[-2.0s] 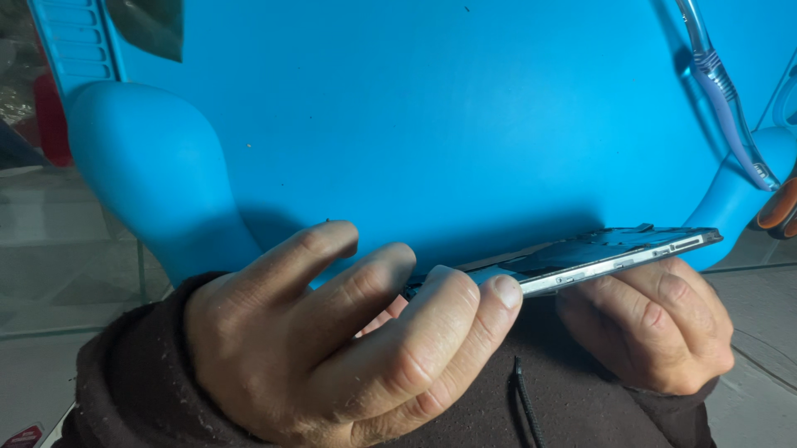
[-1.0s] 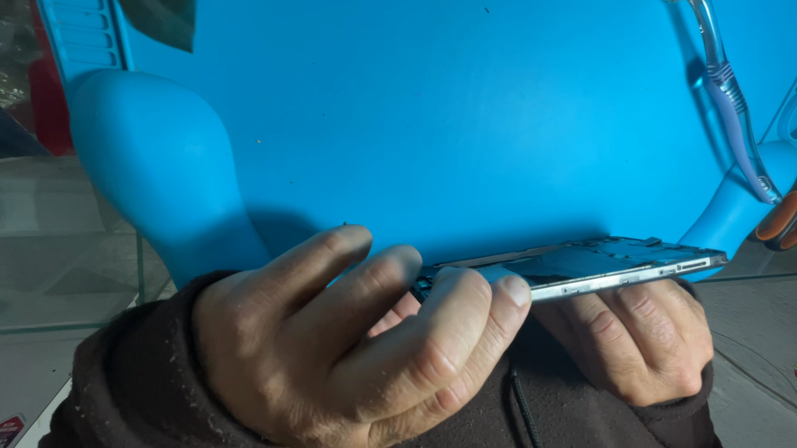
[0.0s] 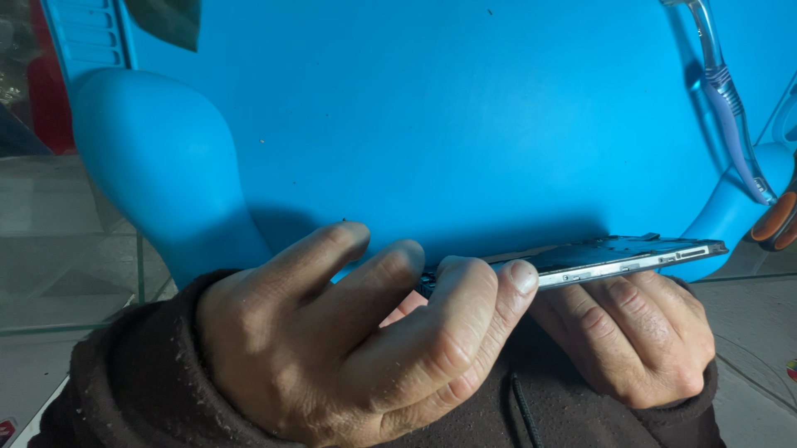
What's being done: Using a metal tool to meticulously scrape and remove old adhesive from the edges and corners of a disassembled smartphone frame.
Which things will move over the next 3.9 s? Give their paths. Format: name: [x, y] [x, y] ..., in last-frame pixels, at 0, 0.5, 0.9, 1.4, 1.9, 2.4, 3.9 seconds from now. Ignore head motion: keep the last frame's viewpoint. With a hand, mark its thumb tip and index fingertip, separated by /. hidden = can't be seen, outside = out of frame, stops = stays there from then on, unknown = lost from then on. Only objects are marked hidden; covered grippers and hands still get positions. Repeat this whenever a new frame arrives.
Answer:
disassembled smartphone frame: [573, 265] [579, 265] [573, 262] [517, 215] [496, 209] stops
small metal scraper blade: hidden hidden hidden [552, 264] [544, 256] stops
left hand: [475, 316]/[530, 293] [488, 319]/[533, 294] [488, 320]/[528, 291] [454, 234]/[482, 172] [439, 292]/[460, 153] [437, 276]/[460, 156] [436, 268]/[458, 155]
right hand: [545, 286]/[548, 284] [549, 284]/[556, 288] [576, 281]/[596, 296] [601, 252]/[573, 271] [572, 249]/[570, 263] [567, 256]/[562, 263] [565, 255]/[561, 265]

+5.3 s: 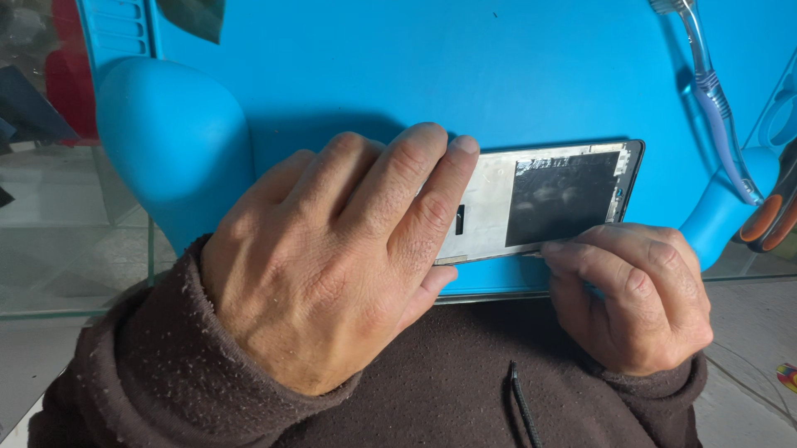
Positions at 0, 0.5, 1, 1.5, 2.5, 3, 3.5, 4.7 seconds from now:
disassembled smartphone frame: [496, 205] [496, 204] [495, 205] [496, 204] [513, 206] [530, 223] [506, 215] [507, 209]
clear and purple toothbrush: [709, 90] [709, 90] [709, 90] [709, 90] [710, 93] [666, 304] [735, 169] [675, 151]
small metal scraper blade: [536, 254] [536, 254] [538, 253] [531, 253] [656, 216] [656, 216] [656, 216] [604, 274]
left hand: [441, 267]/[465, 153] [440, 268]/[464, 151] [441, 270]/[464, 154] [441, 268]/[465, 153] [443, 283]/[471, 167] [439, 267]/[498, 198] [443, 284]/[458, 177] [442, 243]/[463, 173]
right hand: [565, 251]/[561, 256] [562, 253]/[561, 255] [564, 254]/[563, 254] [554, 266]/[551, 255] [729, 145]/[756, 145] [671, 322]/[676, 306] [778, 215]/[768, 212] [599, 282]/[629, 282]

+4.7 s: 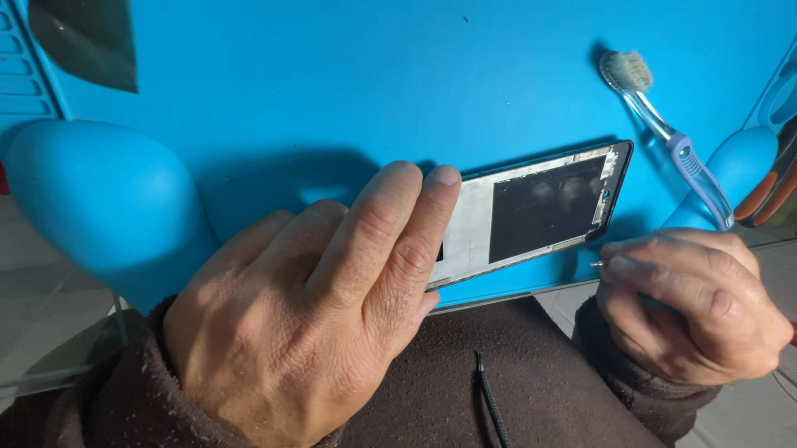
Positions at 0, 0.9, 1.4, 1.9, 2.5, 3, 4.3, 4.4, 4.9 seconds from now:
small metal scraper blade: [599, 264] [548, 258] [548, 257] [547, 257] [544, 256] [543, 257] [576, 249] [565, 249] [552, 254]
left hand: [427, 255]/[445, 187] [411, 238]/[453, 185] [409, 244]/[450, 186] [414, 255]/[452, 185] [421, 280]/[450, 186] [420, 274]/[451, 187] [422, 294]/[450, 184] stops
right hand: [593, 273]/[625, 275] [573, 238]/[565, 264] [563, 250]/[565, 262] [565, 246]/[566, 265] [564, 247]/[560, 262] [566, 246]/[557, 262] [591, 242]/[602, 251] [583, 239]/[587, 250] [576, 254]/[572, 257]

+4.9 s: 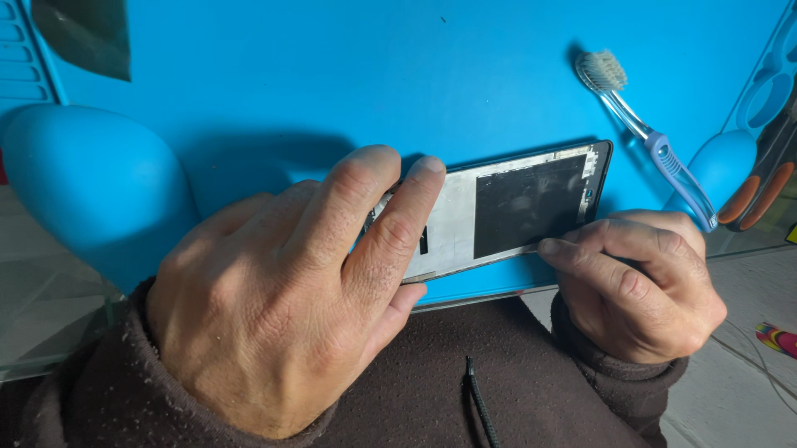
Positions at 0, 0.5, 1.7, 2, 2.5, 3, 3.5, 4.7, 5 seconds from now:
clear and purple toothbrush: [653, 138] [653, 138] [653, 138] [653, 138] [653, 138] [653, 138] [653, 138] [554, 300] [544, 297]
small metal scraper blade: [533, 251] [543, 250] [530, 255] [523, 257] [515, 255] [502, 262] [497, 263] [681, 118] [681, 118]
left hand: [409, 290]/[431, 178] [405, 290]/[428, 181] [408, 294]/[429, 181] [405, 288]/[430, 180] [413, 293]/[429, 178] [409, 293]/[433, 180] [415, 275]/[431, 183] [425, 297]/[437, 184] [415, 292]/[436, 180]
right hand: [555, 251]/[550, 253] [564, 243]/[569, 256] [567, 252]/[542, 260] [562, 253]/[536, 262] [559, 250]/[534, 260] [550, 272]/[522, 267] [539, 282]/[524, 270] [575, 308]/[569, 301] [556, 309]/[555, 303]

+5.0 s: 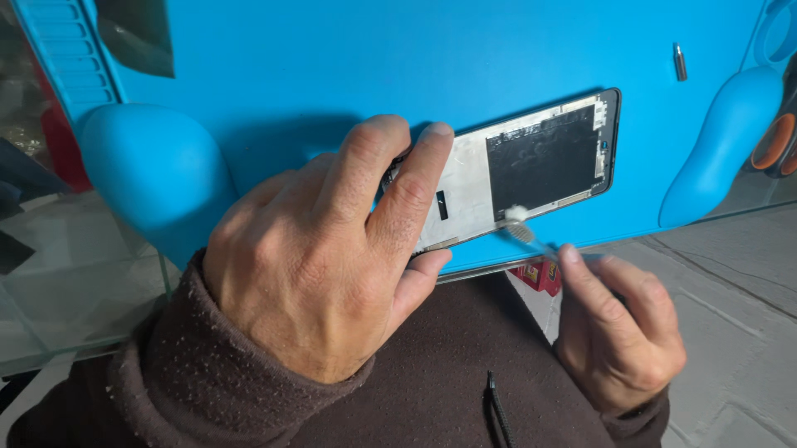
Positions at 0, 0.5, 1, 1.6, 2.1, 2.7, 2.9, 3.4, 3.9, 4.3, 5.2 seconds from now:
disassembled smartphone frame: [496, 178] [490, 175] [491, 178] [482, 168] [567, 131] [517, 116] [486, 127] [456, 139] hidden hidden hidden
clear and purple toothbrush: [567, 259] [578, 251] [573, 258] [577, 266] [589, 251] [538, 279] [521, 287] [486, 326] [408, 249] hidden hidden
left hand: [436, 260]/[438, 142] [440, 264]/[435, 145] [435, 264]/[432, 144] [422, 249]/[416, 138] [467, 309]/[365, 132] [416, 391]/[295, 142] [387, 420]/[269, 153] outside/[231, 157] outside/[165, 167] outside/[97, 140] outside/[63, 139]
right hand: [581, 268]/[577, 261] [585, 269]/[581, 258] [573, 279]/[574, 269] [597, 282]/[592, 271] [632, 287]/[616, 261] [596, 305]/[562, 291] [579, 319]/[533, 304] [579, 282]/[539, 272] [515, 264]/[461, 250] [496, 164]/[451, 184] [493, 150]/[448, 175]

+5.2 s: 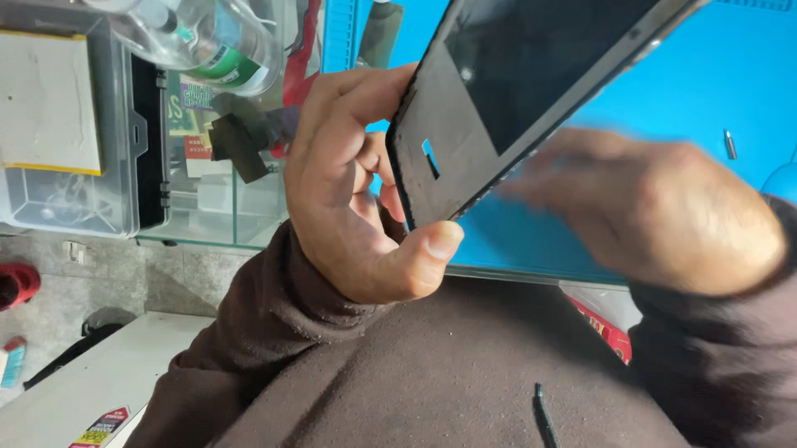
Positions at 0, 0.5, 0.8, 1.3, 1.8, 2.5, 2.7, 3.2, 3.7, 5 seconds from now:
disassembled smartphone frame: [511, 68] [524, 68] [519, 75] [531, 71] [542, 83] [537, 94] [540, 93] [537, 92] [531, 74] [556, 109]
clear and purple toothbrush: hidden hidden [482, 288] [493, 271] [565, 228] [536, 284] [543, 261] [581, 252] hidden [652, 245]
left hand: [451, 239]/[412, 88] [460, 240]/[420, 86] [456, 238]/[419, 88] [464, 242]/[426, 95] [470, 242]/[432, 93] [467, 243]/[430, 96] [471, 242]/[433, 93] [469, 236]/[434, 96] [461, 227]/[426, 88] [493, 242]/[442, 108]
right hand: [568, 170]/[534, 180] [573, 210]/[509, 208] [576, 241]/[497, 226] [601, 221]/[529, 206] [641, 250]/[564, 233] [615, 308]/[538, 288] [602, 298]/[536, 274] [597, 311]/[547, 273] [545, 303]/[478, 276] [775, 236]/[705, 186]

